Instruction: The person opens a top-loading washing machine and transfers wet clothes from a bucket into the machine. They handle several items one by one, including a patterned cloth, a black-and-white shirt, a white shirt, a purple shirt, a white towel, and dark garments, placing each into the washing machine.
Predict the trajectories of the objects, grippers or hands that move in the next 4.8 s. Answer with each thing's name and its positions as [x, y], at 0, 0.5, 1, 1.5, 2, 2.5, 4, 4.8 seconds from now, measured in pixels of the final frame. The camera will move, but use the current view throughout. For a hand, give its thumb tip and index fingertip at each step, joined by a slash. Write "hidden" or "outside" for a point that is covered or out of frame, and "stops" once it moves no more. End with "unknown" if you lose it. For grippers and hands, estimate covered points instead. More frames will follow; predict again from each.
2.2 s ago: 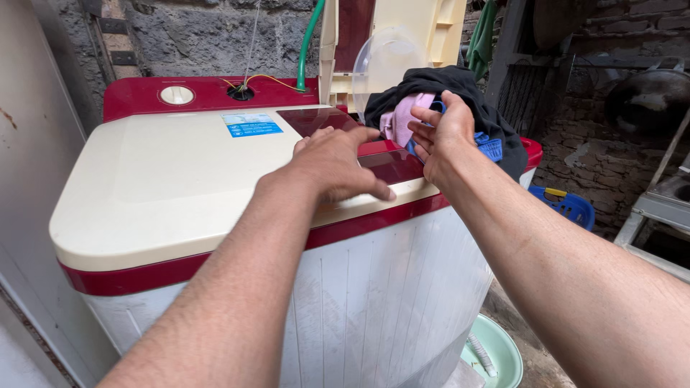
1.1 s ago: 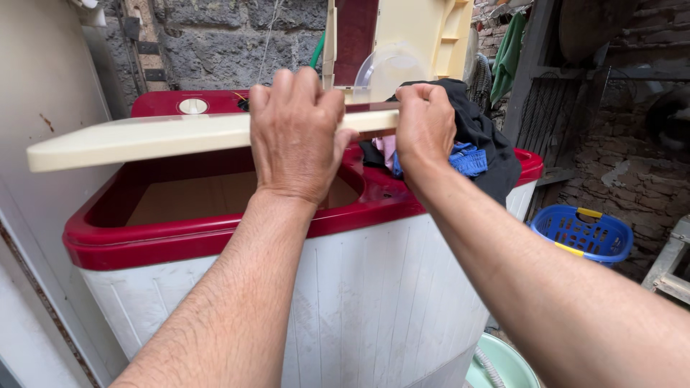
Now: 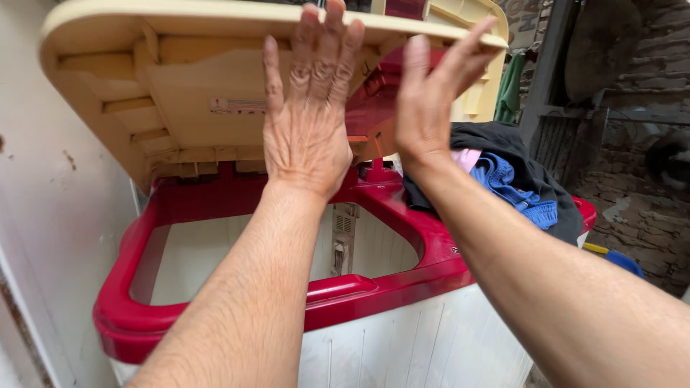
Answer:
cream washing machine lid with maroon window: [253, 86] [265, 79] [271, 81] [275, 83] [325, 190] stops
left hand: [319, 114]/[350, 23] [300, 120]/[315, 50] [298, 171]/[300, 123] [313, 181]/[307, 138] [304, 134]/[314, 139] [486, 150]/[505, 156] outside outside
right hand: [423, 35]/[504, 13] [354, 89]/[391, 32] [342, 113]/[366, 55] [317, 150]/[324, 120] [341, 137]/[342, 133] [563, 187]/[532, 197] outside outside

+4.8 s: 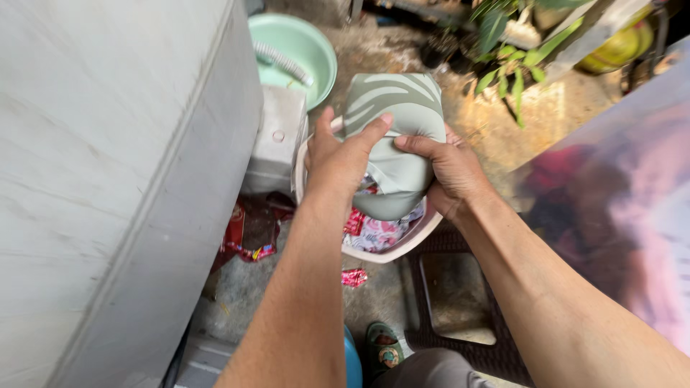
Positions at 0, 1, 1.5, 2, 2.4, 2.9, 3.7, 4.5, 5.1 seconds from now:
pink hexagonal bucket: [372, 199] [372, 199] [372, 199] [372, 199] [372, 199] [372, 199] [372, 199] [378, 206] [377, 243]
red detergent sachet: [354, 222] [354, 222] [354, 222] [354, 222] [354, 222] [354, 222] [354, 222] [354, 222] [367, 268]

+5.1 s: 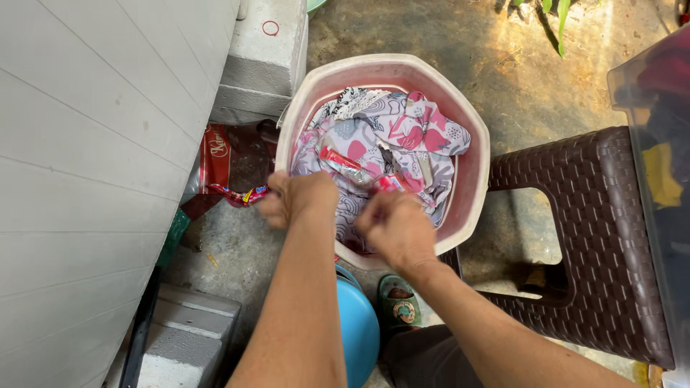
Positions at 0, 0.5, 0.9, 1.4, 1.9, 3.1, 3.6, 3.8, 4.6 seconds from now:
red detergent sachet: [372, 178] [412, 135] hidden hidden hidden hidden hidden hidden hidden
pink and grey patterned garment with lace trim: [379, 145] [351, 162] [373, 159] hidden hidden hidden hidden hidden hidden
left hand: [323, 184]/[280, 180] [343, 188]/[322, 175] [352, 122]/[343, 109] unknown
right hand: [367, 218]/[371, 216] [371, 185]/[373, 163] [426, 140]/[416, 118] unknown

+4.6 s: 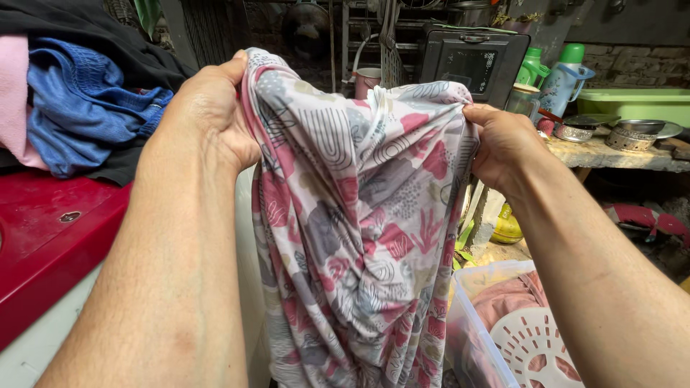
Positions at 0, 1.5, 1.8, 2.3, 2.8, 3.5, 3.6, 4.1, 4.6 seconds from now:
pink and grey patterned garment with lace trim: [361, 232] [347, 193] [363, 194] [370, 199] [324, 177] [265, 167] [243, 168] [154, 159] [55, 198]
left hand: [247, 46]/[271, 57] outside/[296, 15] [368, 3]/[393, 30] [309, 68]/[321, 73] outside outside outside [23, 30]/[55, 61] outside
right hand: [467, 108]/[450, 106] [456, 69]/[433, 65] [368, 108]/[344, 100] [457, 50]/[431, 53] [352, 105]/[349, 118] [311, 233]/[309, 221] [304, 194]/[298, 199] outside [168, 225]/[146, 157]

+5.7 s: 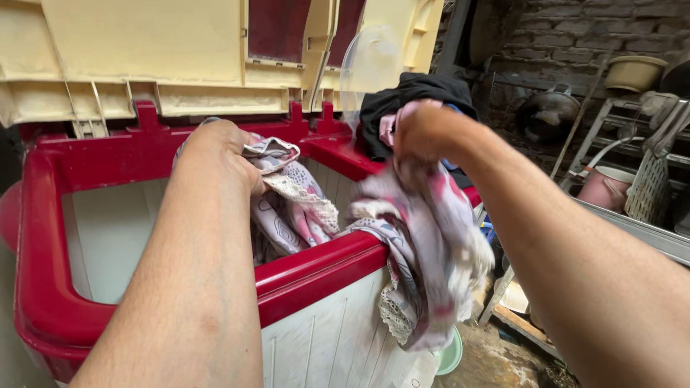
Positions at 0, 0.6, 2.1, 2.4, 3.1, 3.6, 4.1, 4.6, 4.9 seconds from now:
pink and grey patterned garment with lace trim: [367, 221] [299, 242] hidden hidden hidden hidden hidden hidden hidden
black-and-white printed shirt: hidden hidden outside outside outside outside [627, 381] [669, 353] [645, 354]
left hand: [245, 120]/[256, 120] [229, 130]/[243, 136] outside outside outside outside [607, 323]/[609, 331] [641, 267]/[648, 279] [662, 247]/[669, 267]
right hand: [402, 155]/[398, 153] [341, 204]/[344, 190] outside outside outside outside outside/[631, 381] outside outside

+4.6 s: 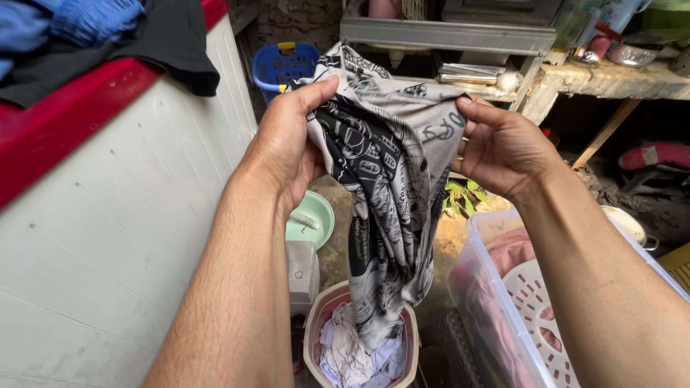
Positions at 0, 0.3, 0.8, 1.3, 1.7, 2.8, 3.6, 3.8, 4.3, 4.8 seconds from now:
black-and-white printed shirt: [386, 178] [369, 191] [370, 153] [371, 201] [379, 175] [374, 157] [387, 184] [368, 167] [327, 124] [214, 54]
left hand: [329, 79]/[352, 92] [341, 36]/[364, 66] [352, 182]/[340, 173] [359, 30]/[366, 38] [369, 143]/[352, 137] [273, 63]/[289, 71] [331, 22]/[357, 37] outside [314, 24]/[313, 40] outside
right hand: [460, 102]/[451, 102] [409, 91]/[392, 97] outside [386, 146]/[401, 150] outside outside/[513, 3] [484, 4]/[453, 27] [409, 92]/[390, 67] outside [286, 113]/[292, 129]

